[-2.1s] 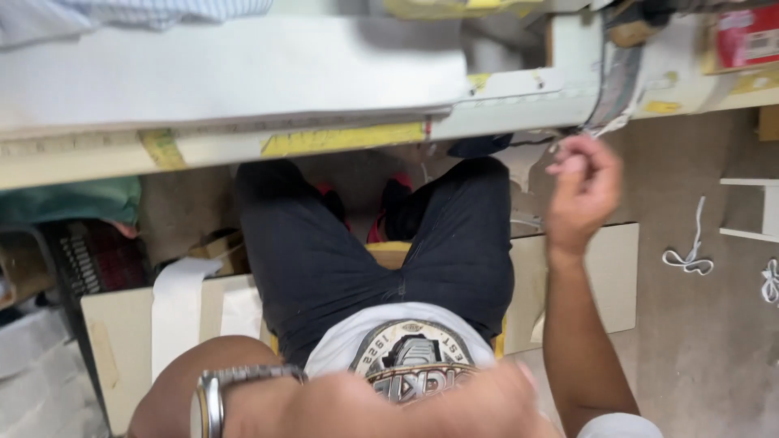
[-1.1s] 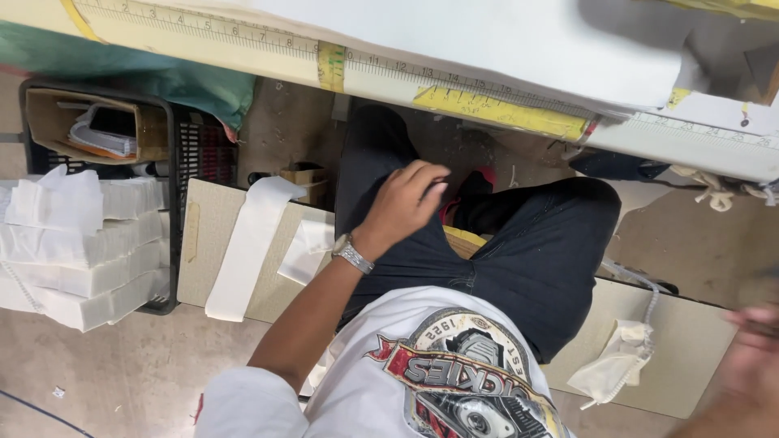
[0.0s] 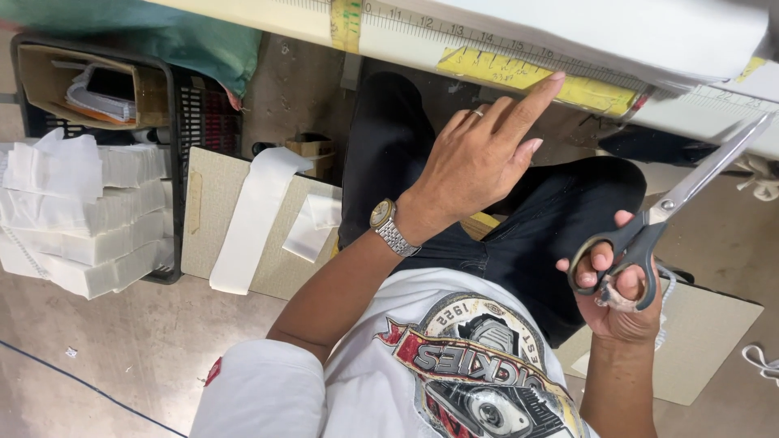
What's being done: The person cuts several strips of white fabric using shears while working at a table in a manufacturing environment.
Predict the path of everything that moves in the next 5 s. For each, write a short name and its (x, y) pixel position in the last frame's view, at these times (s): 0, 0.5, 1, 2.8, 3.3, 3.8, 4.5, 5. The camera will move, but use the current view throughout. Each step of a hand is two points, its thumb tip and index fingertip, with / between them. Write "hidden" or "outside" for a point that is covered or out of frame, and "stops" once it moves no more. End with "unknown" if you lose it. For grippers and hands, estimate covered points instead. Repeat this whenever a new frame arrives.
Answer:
dark-handled shears: (660, 213) (638, 223) (610, 209) (600, 211) (680, 177) (668, 176) (692, 188) (640, 184)
stack of long white fabric strips: (523, 17) (523, 17) (523, 17) (523, 17) (523, 17) (523, 17) (523, 17) outside
left hand: (531, 141)/(556, 82) (549, 137)/(575, 88) (650, 38)/(643, 18) outside unknown
right hand: (629, 275)/(622, 217) (587, 270)/(600, 228) (581, 286)/(572, 220) (582, 277)/(569, 209) (631, 231)/(639, 184) (624, 223)/(628, 177) (645, 224)/(653, 183) (594, 228)/(604, 187)

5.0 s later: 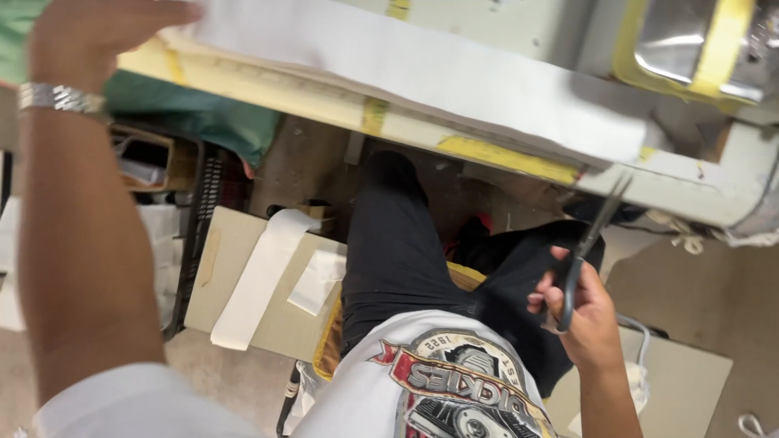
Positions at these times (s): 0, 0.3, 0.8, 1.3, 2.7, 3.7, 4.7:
dark-handled shears: (581, 252) (578, 253) (559, 233) (565, 205) (568, 228) (536, 238) (545, 187)
stack of long white fabric strips: (395, 74) (407, 69) (396, 69) (405, 73) (425, 62) (409, 68) (386, 76)
right hand: (548, 288)/(555, 254) (545, 290)/(549, 255) (529, 274)/(531, 236) (540, 252)/(531, 213) (538, 280)/(530, 235) (525, 287)/(509, 248) (522, 225)/(508, 210)

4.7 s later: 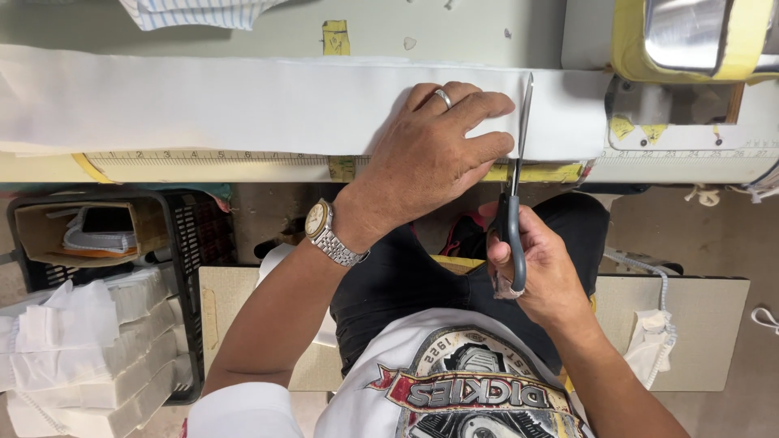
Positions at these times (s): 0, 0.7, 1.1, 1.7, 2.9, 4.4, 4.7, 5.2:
dark-handled shears: (515, 189) (517, 171) (522, 154) (518, 158) (537, 183) (513, 178) (513, 173) (514, 157)
stack of long white fabric strips: (298, 107) (271, 107) (271, 103) (277, 104) (281, 107) stops
left hand: (484, 145)/(490, 150) (487, 155)/(490, 157) (490, 151)/(501, 149) (491, 152)/(502, 150) (471, 136)/(474, 144) (491, 148)/(487, 152) stops
right hand: (498, 244)/(480, 216) (500, 219)/(484, 208) (508, 196)/(501, 208) (507, 182)/(493, 200) (523, 241)/(508, 210) (494, 231)/(482, 208) (494, 223)/(486, 212) (501, 198)/(491, 205)

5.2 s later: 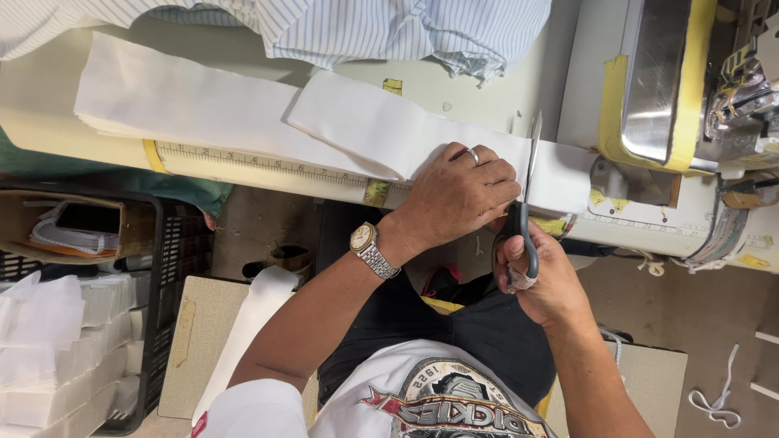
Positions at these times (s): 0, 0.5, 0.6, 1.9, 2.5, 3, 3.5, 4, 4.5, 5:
dark-handled shears: (525, 202) (525, 205) (525, 204) (533, 227) (509, 283) (511, 247) (517, 233) (519, 219) (523, 209) (526, 201)
left hand: (510, 193)/(505, 193) (510, 195)/(503, 195) (510, 194)/(501, 196) (493, 188)/(491, 188) (501, 182)/(497, 185) stops
right hand: (513, 233)/(498, 241) (518, 227)/(500, 237) (515, 227)/(498, 235) (519, 270)/(505, 250) (504, 338)/(484, 300) (499, 298)/(485, 265) (501, 277)/(485, 259) (507, 258)/(490, 244) (519, 252)/(492, 237) (524, 238)/(500, 238)

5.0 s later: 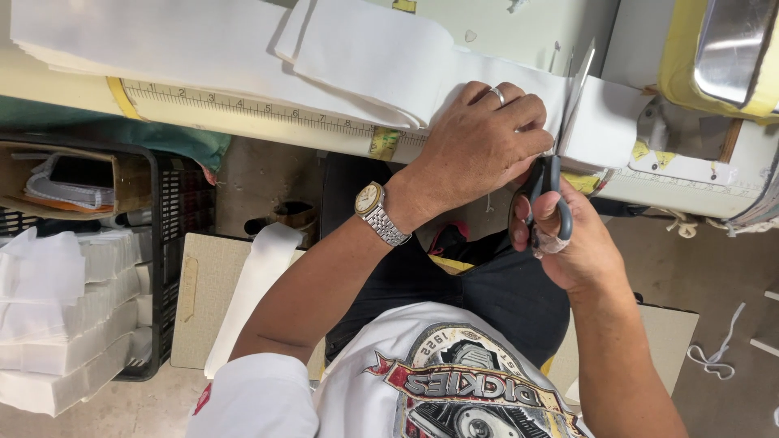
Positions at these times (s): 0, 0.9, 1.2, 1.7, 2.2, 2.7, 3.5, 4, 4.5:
dark-handled shears: (556, 152) (560, 149) (559, 147) (588, 187) (577, 192) (572, 193) (581, 202) (530, 257) (535, 226)
stack of long white fabric strips: (341, 71) (349, 66) (344, 61) (342, 61) (349, 60) (345, 59) (357, 66) (363, 66) (365, 66)
left hand: (528, 137)/(525, 145) (534, 144)/(531, 149) (535, 145)/(531, 148) (533, 149)/(531, 146) (533, 129)/(534, 124) (532, 141)/(533, 133) (534, 145)/(542, 147) (541, 134)/(539, 144) (551, 136)/(541, 143)
right hand: (552, 196)/(521, 195) (545, 178)/(527, 198) (552, 172)/(526, 188) (552, 250)/(547, 208) (557, 242)/(541, 219) (551, 240)/(537, 216) (555, 255)/(540, 223) (528, 316)/(501, 275) (526, 281)/(501, 242)

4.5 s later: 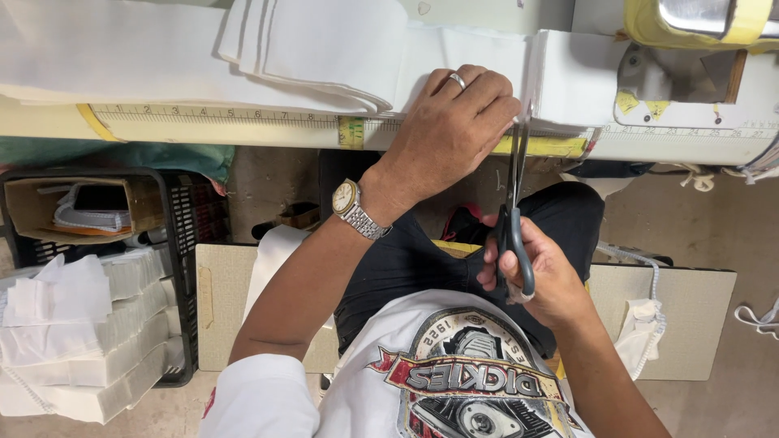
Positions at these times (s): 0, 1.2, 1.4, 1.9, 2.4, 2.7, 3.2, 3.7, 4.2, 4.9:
dark-handled shears: (514, 201) (522, 217) (517, 217) (516, 164) (516, 166) (549, 248) (534, 220) (532, 215) (547, 207) (677, 197)
stack of long white fabric strips: (304, 61) (303, 67) (301, 66) (302, 62) (305, 62) (302, 64) (305, 61) (303, 62) (325, 53) (331, 48)
bunch of short white fabric pieces: (576, 79) (576, 79) (576, 79) (576, 79) (576, 79) (576, 79) (576, 79) (567, 77) (592, 94) hidden
left hand: (509, 105)/(499, 114) (502, 110)/(503, 111) (503, 100)/(501, 112) (508, 98)/(506, 112) (500, 104)/(500, 114) (500, 111)/(502, 114) (492, 113)/(501, 117) (480, 118)/(538, 92) (502, 126)/(538, 103) (495, 117)/(520, 83)
right hand: (505, 259)/(484, 222) (516, 277)/(492, 239) (511, 273)/(490, 237) (494, 210)/(495, 194) (489, 223)/(491, 198) (572, 320)/(505, 266) (577, 287)/(497, 244) (593, 282)/(493, 242) (550, 266)/(516, 213) (679, 203)/(677, 188)

